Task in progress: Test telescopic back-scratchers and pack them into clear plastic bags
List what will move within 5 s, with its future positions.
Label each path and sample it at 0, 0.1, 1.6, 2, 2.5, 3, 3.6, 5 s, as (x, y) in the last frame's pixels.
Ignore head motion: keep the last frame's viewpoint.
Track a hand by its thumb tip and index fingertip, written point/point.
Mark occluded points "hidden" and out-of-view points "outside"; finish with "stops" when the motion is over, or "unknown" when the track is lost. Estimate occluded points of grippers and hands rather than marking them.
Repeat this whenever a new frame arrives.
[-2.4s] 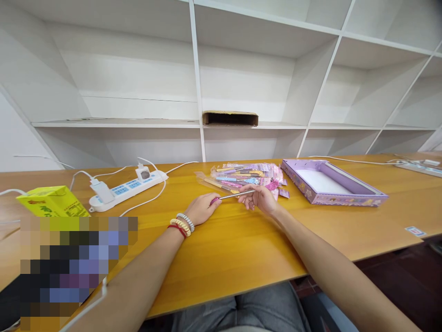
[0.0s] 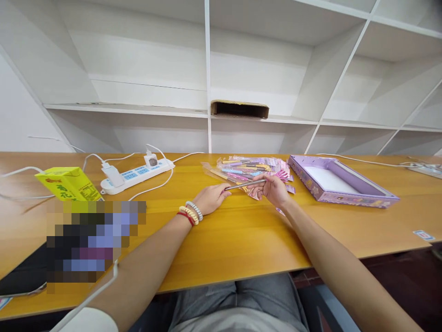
pink telescopic back-scratcher: (251, 184) (251, 184) (237, 183) (229, 187) (232, 197) (235, 198) (238, 202) (240, 200)
pink handle grip: (222, 191) (222, 190) (213, 185) (207, 180) (213, 194) (221, 195) (227, 202) (227, 200)
left hand: (230, 192)/(232, 189) (229, 191)/(231, 189) (220, 187)/(209, 191) (210, 179)/(203, 179) (209, 194)/(203, 195) (214, 195)/(210, 196) (230, 202)/(226, 205) (233, 203)/(227, 205)
right hand: (264, 178)/(256, 178) (264, 178)/(256, 179) (258, 181)/(257, 176) (251, 199)/(247, 189) (242, 200)/(245, 204) (241, 200)/(242, 204) (246, 204)/(250, 209) (250, 205)/(243, 201)

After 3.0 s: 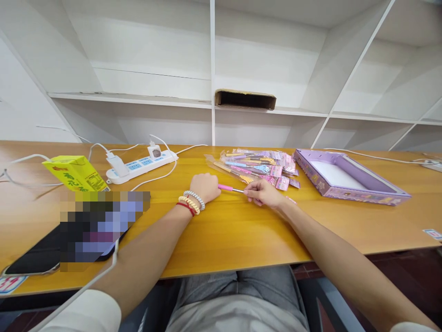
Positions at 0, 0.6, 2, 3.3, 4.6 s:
pink telescopic back-scratcher: (238, 191) (241, 194) (243, 193) (257, 164) (259, 164)
pink handle grip: (224, 187) (230, 194) (230, 192) (181, 162) (180, 160)
left hand: (216, 188)/(213, 188) (233, 195)/(229, 197) (236, 195)/(230, 197) (185, 166)/(190, 163) (188, 161)/(172, 154)
right hand: (244, 193)/(245, 197) (249, 197)/(253, 202) (253, 198)/(246, 194) (343, 164)/(346, 164) (350, 169)/(351, 165)

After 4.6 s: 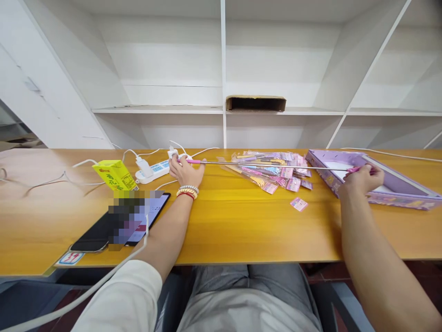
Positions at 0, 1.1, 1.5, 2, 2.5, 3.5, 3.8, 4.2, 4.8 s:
pink telescopic back-scratcher: (269, 165) (260, 168) (252, 177) (249, 181) (251, 180) (246, 183) (249, 178) (257, 162) (267, 163)
pink handle grip: (195, 161) (232, 172) (240, 178) (238, 180) (240, 180) (224, 181) (224, 179) (203, 165) (188, 160)
left hand: (203, 162)/(189, 157) (227, 173)/(224, 174) (235, 180)/(231, 182) (236, 182)/(232, 183) (244, 183)/(238, 181) (251, 186)/(249, 184) (249, 180)/(246, 181) (210, 166)/(210, 166) (198, 163)/(202, 161)
right hand: (368, 169)/(369, 165) (298, 161)/(300, 160) (268, 174)/(270, 167) (264, 178)/(265, 181) (266, 176)/(267, 183) (262, 183)/(264, 188) (267, 178)/(268, 182) (327, 154)/(320, 159) (384, 166)/(370, 170)

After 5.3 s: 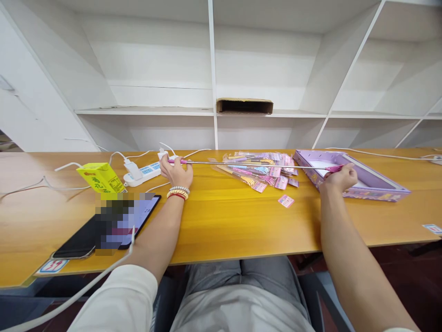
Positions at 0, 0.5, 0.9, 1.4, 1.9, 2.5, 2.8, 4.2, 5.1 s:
pink telescopic back-scratcher: (254, 165) (250, 165) (248, 166) (243, 165) (244, 172) (241, 167) (241, 170) (245, 191) (244, 190)
pink handle grip: (182, 161) (174, 162) (170, 163) (166, 161) (171, 173) (189, 168) (216, 169) (234, 190) (232, 189)
left hand: (188, 164)/(184, 160) (176, 164)/(164, 159) (172, 159)/(170, 160) (168, 157)/(172, 160) (166, 168)/(155, 166) (172, 162)/(176, 164) (206, 161)/(209, 169) (236, 189)/(230, 191) (231, 188)/(233, 188)
right hand: (353, 165)/(341, 169) (344, 166)/(336, 168) (340, 164)/(333, 168) (332, 161)/(327, 167) (333, 165)/(332, 166) (315, 162)/(310, 163) (276, 166)/(275, 166) (257, 197)/(259, 190) (281, 201)/(279, 192)

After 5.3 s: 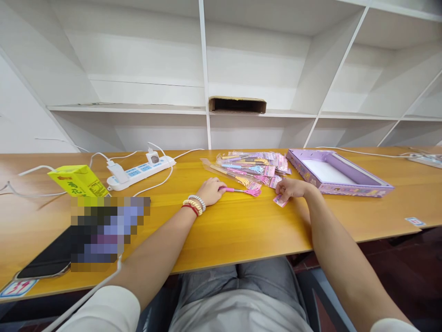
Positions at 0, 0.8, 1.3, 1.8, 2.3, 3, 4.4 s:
clear plastic bag with pink label: (280, 200) (276, 197) (272, 198) (272, 197) (272, 197) (272, 197) (241, 190)
left hand: (226, 189)/(227, 189) (226, 190)/(227, 189) (227, 190)/(227, 190) (228, 190)/(228, 190) (227, 191)/(228, 190) (227, 191)/(228, 190) (237, 185)/(235, 194)
right hand: (282, 204)/(278, 196) (273, 198)/(277, 194) (270, 197)/(277, 195) (270, 196)/(274, 195) (267, 194)/(273, 194) (267, 194)/(271, 193) (240, 198)/(235, 198)

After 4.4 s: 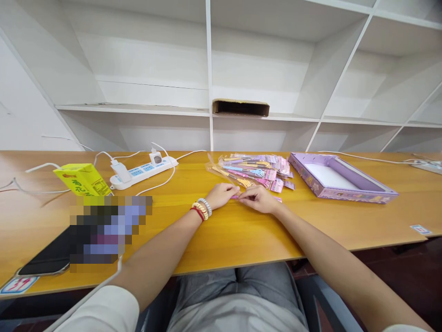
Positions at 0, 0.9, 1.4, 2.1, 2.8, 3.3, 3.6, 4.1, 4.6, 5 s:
pink telescopic back-scratcher: (239, 196) (239, 198) (249, 186) (261, 188) (259, 186) (255, 186) (254, 186) (254, 188) stops
pink handle grip: (232, 196) (221, 204) (236, 199) (277, 209) (279, 208) hidden hidden hidden (276, 211) hidden
clear plastic bag with pink label: (243, 192) (234, 193) (234, 182) (235, 183) (229, 175) (222, 174) (221, 175) (215, 178) (218, 176) (219, 178)
left hand: (239, 187)/(237, 196) (232, 187)/(231, 193) (230, 178)/(230, 184) (233, 186)/(230, 189) (230, 180)/(228, 184) (230, 179)/(227, 184) (235, 182)/(232, 186) (239, 185)/(237, 188) (239, 186)/(238, 187) (230, 175)/(237, 186)
right hand: (242, 201)/(237, 200) (242, 198)/(242, 196) (249, 187)/(248, 184) (254, 182)/(254, 178) (252, 186)/(253, 181) (252, 188)/(247, 184) (252, 188)/(247, 185) (250, 189)/(247, 181) (249, 191)/(243, 181) (249, 193)/(241, 184)

